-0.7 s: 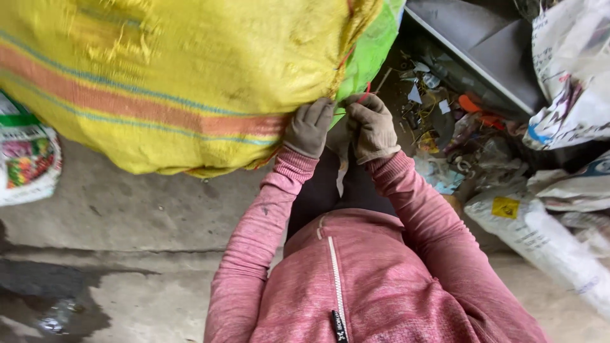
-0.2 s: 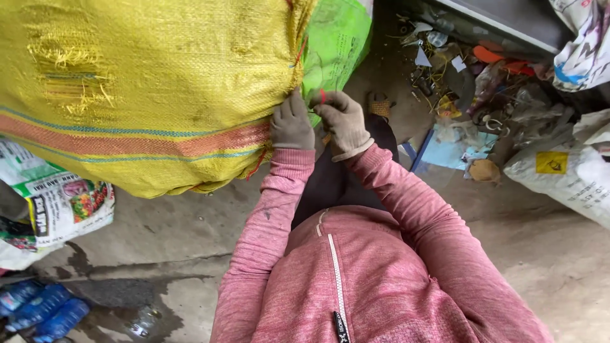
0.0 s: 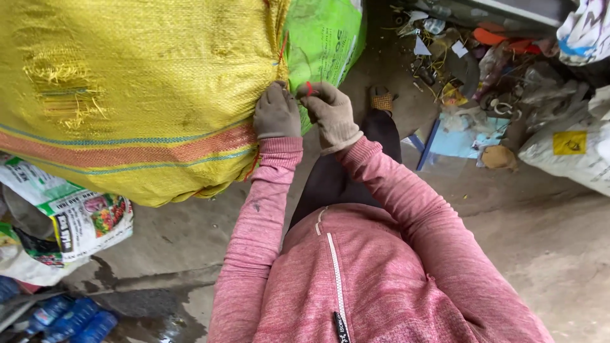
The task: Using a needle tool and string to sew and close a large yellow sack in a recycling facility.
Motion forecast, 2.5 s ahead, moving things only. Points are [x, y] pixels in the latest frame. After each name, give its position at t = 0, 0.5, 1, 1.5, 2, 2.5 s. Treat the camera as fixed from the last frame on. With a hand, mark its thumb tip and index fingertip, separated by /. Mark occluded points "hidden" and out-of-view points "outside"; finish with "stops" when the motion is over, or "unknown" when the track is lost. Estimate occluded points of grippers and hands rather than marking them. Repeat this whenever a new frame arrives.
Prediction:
red string: [309, 89] [298, 76] [301, 91] [297, 87] [274, 92] hidden
metal sack needle: hidden hidden hidden hidden [329, 92] [351, 76]
right hand: [305, 99]/[302, 92] [290, 91]/[292, 77] [295, 95]/[298, 82] [290, 94]/[297, 76] [290, 103]/[279, 90] [294, 96]/[289, 79]

